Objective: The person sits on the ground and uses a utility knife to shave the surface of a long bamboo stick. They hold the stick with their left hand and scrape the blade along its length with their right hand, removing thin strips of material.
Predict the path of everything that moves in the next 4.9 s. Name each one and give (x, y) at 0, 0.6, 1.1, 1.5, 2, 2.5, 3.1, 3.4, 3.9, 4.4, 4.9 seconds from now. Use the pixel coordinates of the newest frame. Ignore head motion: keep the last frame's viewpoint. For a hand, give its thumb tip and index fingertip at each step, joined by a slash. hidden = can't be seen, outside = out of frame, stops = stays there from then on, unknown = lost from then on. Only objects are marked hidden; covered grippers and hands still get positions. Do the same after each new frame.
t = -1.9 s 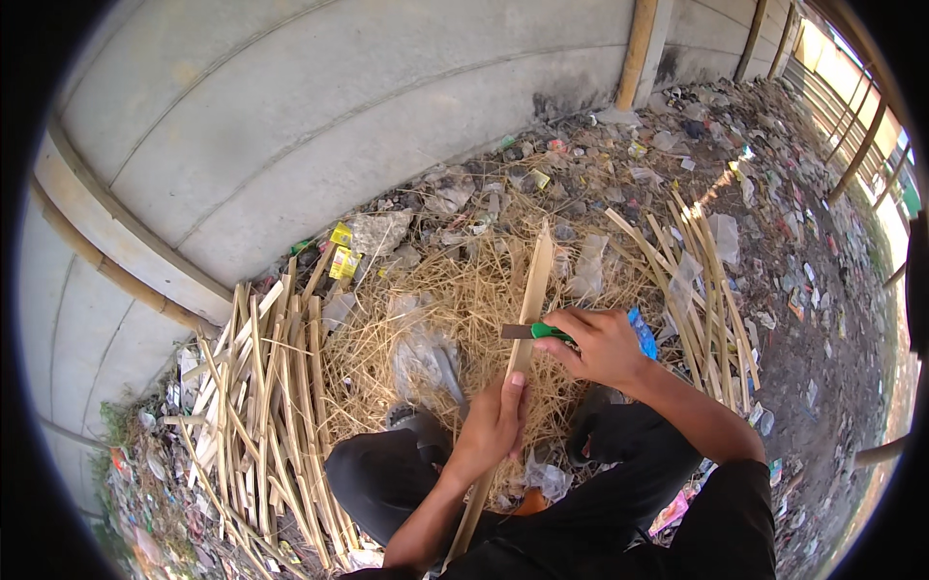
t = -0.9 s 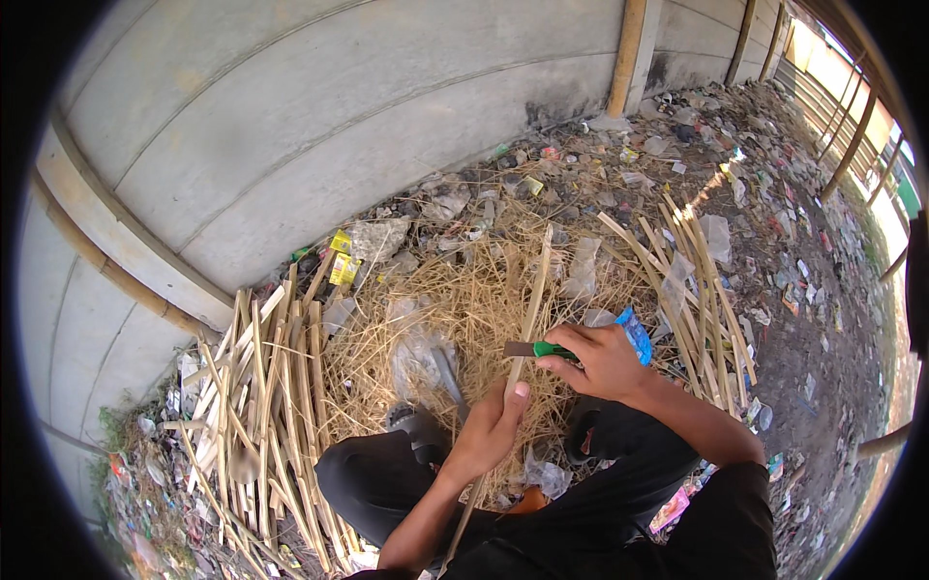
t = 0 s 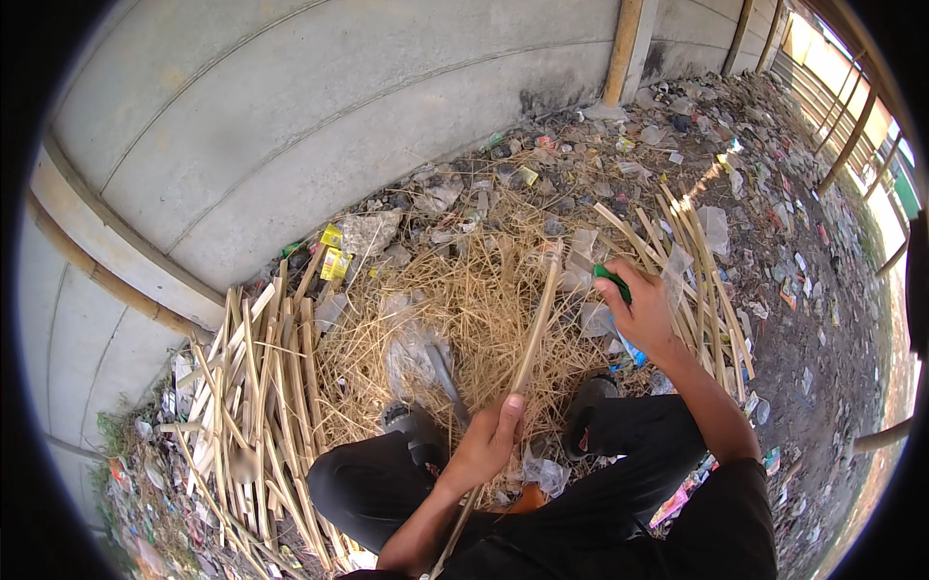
pointed bamboo strip: (518, 387) (510, 380) (525, 387) (517, 381) (519, 383) (521, 390) (519, 394) (519, 401) (509, 395) (494, 375) (495, 374)
green utility knife: (608, 278) (539, 348) (588, 298) (545, 347) (552, 329) (604, 276) (584, 313) (580, 304) (584, 305) (532, 384) (527, 385)
left hand: (514, 396)/(521, 422) (505, 385)/(513, 422) (511, 393)/(532, 431) (502, 386)/(533, 410) (508, 388)/(527, 423) (504, 391)/(531, 421) (504, 386)/(528, 419) (546, 408)/(536, 411) (523, 449)/(506, 405) (516, 417)/(505, 383) (508, 409)/(505, 387)
right hand: (595, 282)/(603, 274) (528, 362)/(539, 345) (577, 307)/(584, 290) (535, 364)/(556, 338) (541, 341)/(565, 326) (593, 277)/(602, 267) (559, 324)/(565, 303) (550, 329)/(561, 320) (555, 321)/(553, 312) (523, 401)/(527, 377) (517, 402)/(523, 380)

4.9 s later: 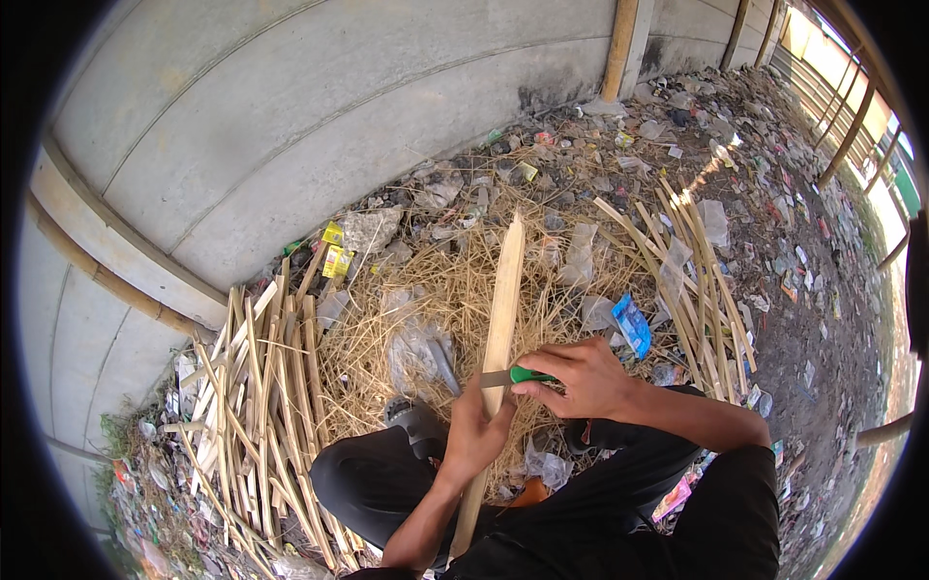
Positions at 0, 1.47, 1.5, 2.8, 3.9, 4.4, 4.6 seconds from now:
pointed bamboo strip: (495, 365) (501, 376) (498, 377) (497, 374) (495, 379) (519, 386) (509, 384)
green utility knife: (527, 376) (585, 280) (568, 299) (544, 332) (527, 366) (618, 241) (602, 259)
left hand: (508, 401)/(505, 378) (510, 415)/(504, 412) (510, 415)/(503, 412) (505, 408)/(502, 412) (511, 395)/(499, 380) (530, 410)/(514, 390) (526, 400)/(506, 388)
right hand: (517, 392)/(523, 371) (569, 290)/(572, 274) (557, 309)/(560, 290) (538, 342)/(545, 322) (519, 379)/(527, 362) (604, 243)/(607, 240) (591, 262)/(587, 260)

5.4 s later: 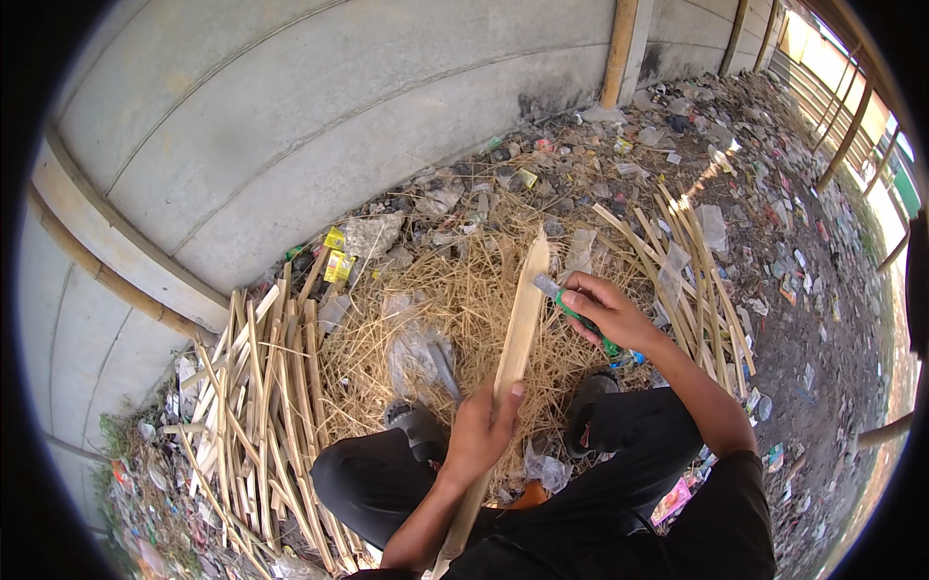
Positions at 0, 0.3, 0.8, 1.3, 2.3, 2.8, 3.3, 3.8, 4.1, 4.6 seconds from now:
pointed bamboo strip: (509, 377) (491, 372) (495, 365) (493, 366) (496, 372) (511, 386) (498, 366) (495, 377) (497, 376) (507, 385)
green utility knife: (576, 310) (555, 330) (528, 374) (524, 378) (539, 349) (590, 285) (529, 372) (529, 362) (540, 345) (576, 272)
left hand: (516, 386)/(512, 391) (505, 389)/(496, 383) (514, 389)/(497, 383) (512, 388)/(493, 386) (513, 392)/(497, 395) (523, 403)/(516, 398) (513, 393)/(498, 379) (513, 389)/(498, 381) (511, 393)/(497, 381) (525, 399)/(505, 390)
right hand: (565, 294)/(567, 311) (545, 341)/(553, 331) (523, 388)/(522, 369) (519, 390)/(524, 374) (529, 361)/(539, 346) (578, 292)/(582, 286) (522, 386)/(528, 366) (519, 376)/(531, 361) (529, 358)/(544, 342) (570, 271)/(577, 263)

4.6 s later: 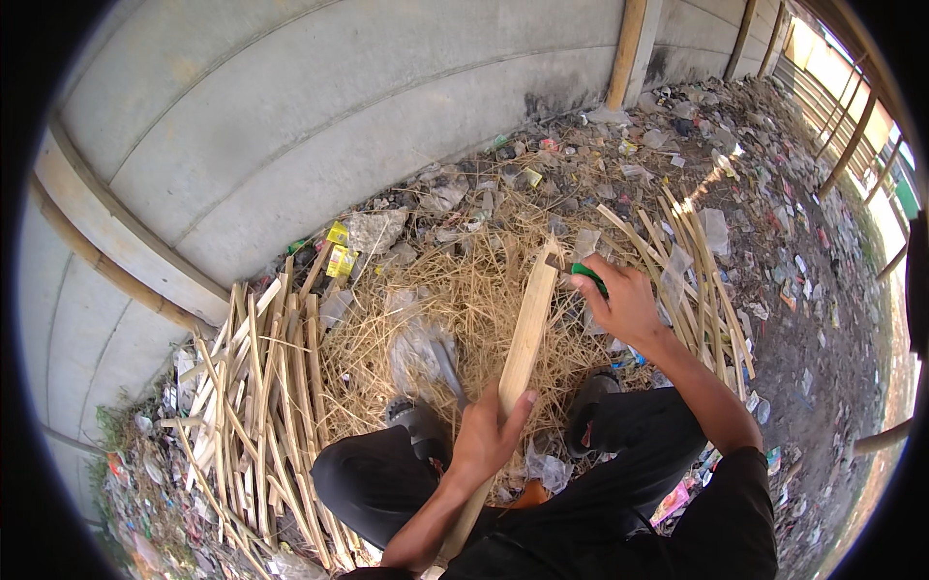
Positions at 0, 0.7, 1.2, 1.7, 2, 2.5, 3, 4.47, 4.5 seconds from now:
pointed bamboo strip: (514, 383) (507, 384) (509, 387) (520, 401) (522, 399) (548, 375) (587, 354) (576, 326) (577, 326)
green utility knife: (585, 271) (597, 309) (597, 304) (627, 275) (609, 285) (636, 269) (696, 237) (563, 393) (563, 393)
left hand: (533, 398)/(511, 388) (523, 391)/(506, 378) (527, 393)/(505, 378) (542, 418)/(509, 401) (536, 421)/(497, 402) (502, 483)/(458, 434) (478, 501)/(455, 485) (510, 436)/(504, 441) (510, 435)/(504, 441)
right hand: (579, 270)/(586, 262) (594, 321)/(586, 301) (595, 314)/(586, 285) (612, 238)/(576, 255) (581, 257)/(560, 276) (613, 248)/(594, 270) (686, 200)/(661, 221) (549, 409)/(566, 389) (549, 409)/(566, 389)

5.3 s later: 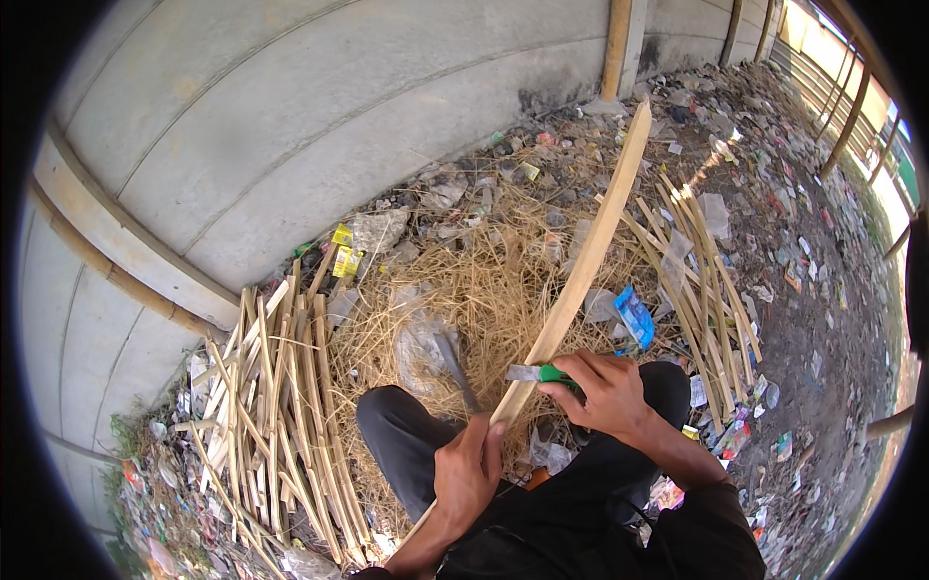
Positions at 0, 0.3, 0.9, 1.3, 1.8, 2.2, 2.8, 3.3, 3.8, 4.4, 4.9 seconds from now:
pointed bamboo strip: (568, 307) (566, 308) (557, 356) (529, 301) (569, 311) (564, 303) (561, 287) (549, 290) (548, 290) (557, 327) (550, 294)
green utility knife: (553, 374) (558, 370) (684, 227) (599, 310) (604, 326) (595, 337) (552, 381) (546, 388) (548, 386) (639, 313) (543, 401)
left hand: (499, 427)/(492, 433) (496, 435)/(489, 436) (470, 471)/(470, 477) (468, 437)/(485, 451) (487, 438)/(503, 450) (511, 425)/(512, 433) (514, 419)/(512, 424) (520, 419)/(509, 410) (519, 422)/(508, 414) (507, 464)/(504, 462) (512, 430)/(501, 427)
right hand: (541, 387)/(556, 366) (546, 380)/(563, 361) (664, 232)/(669, 231) (583, 318)/(594, 304) (564, 337)/(562, 335) (561, 345)/(563, 334) (537, 400)/(552, 372) (532, 405)/(545, 379) (533, 400)/(548, 376) (622, 314)/(631, 305) (527, 417)/(542, 392)

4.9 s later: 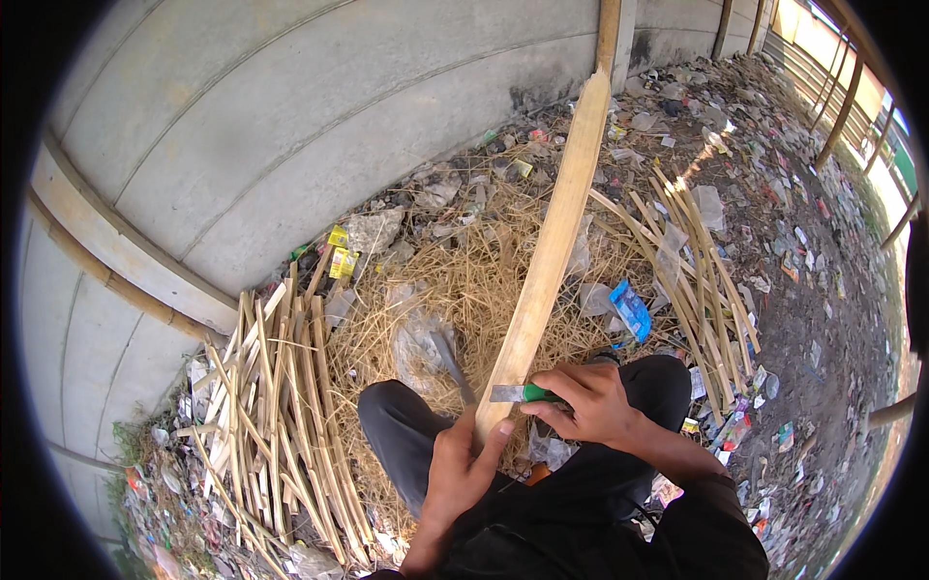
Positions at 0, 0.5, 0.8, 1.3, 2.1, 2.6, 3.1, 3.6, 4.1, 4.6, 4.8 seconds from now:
pointed bamboo strip: (541, 287) (554, 291) (553, 325) (553, 303) (549, 338) (542, 348) (545, 339) (545, 329) (516, 316) (526, 309) (531, 302)
green utility knife: (537, 393) (560, 372) (617, 319) (551, 386) (610, 300) (628, 284) (613, 286) (608, 305) (622, 301) (560, 348) (544, 369)
left hand: (507, 423)/(496, 421) (514, 426)/(505, 422) (509, 445)/(510, 439) (512, 429)/(501, 414) (502, 454)/(492, 454) (499, 457)/(481, 462) (512, 459)/(483, 454) (522, 422)/(507, 427) (497, 415)/(485, 423) (503, 409)/(487, 412) (508, 406)/(494, 405)
right hand: (522, 410)/(536, 384) (545, 379)/(561, 356) (595, 332)/(607, 313) (536, 401)/(551, 379) (597, 305)/(611, 291) (603, 288)/(598, 279) (580, 298)/(575, 296) (602, 276)/(577, 296) (618, 268)/(596, 299) (546, 368)/(556, 343) (533, 387)/(541, 363)

